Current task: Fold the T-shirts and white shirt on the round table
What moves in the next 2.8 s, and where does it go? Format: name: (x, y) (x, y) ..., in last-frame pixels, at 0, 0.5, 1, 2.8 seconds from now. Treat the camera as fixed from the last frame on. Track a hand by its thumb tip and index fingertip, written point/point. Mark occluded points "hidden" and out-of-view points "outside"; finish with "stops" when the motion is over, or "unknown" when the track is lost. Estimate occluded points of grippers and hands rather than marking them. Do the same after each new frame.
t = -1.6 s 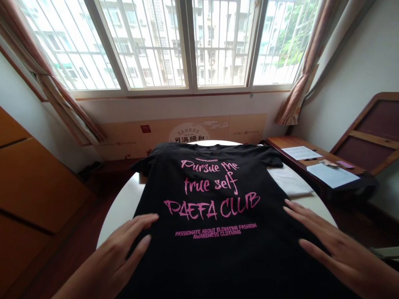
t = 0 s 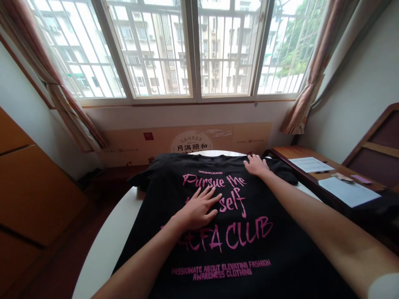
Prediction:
left hand: (217, 212)/(222, 195) (220, 217)/(216, 192) (221, 218)/(218, 193) (232, 231)/(223, 194)
right hand: (242, 164)/(246, 159) (222, 160)/(226, 154) (195, 169)/(196, 163) (278, 168)/(285, 167)

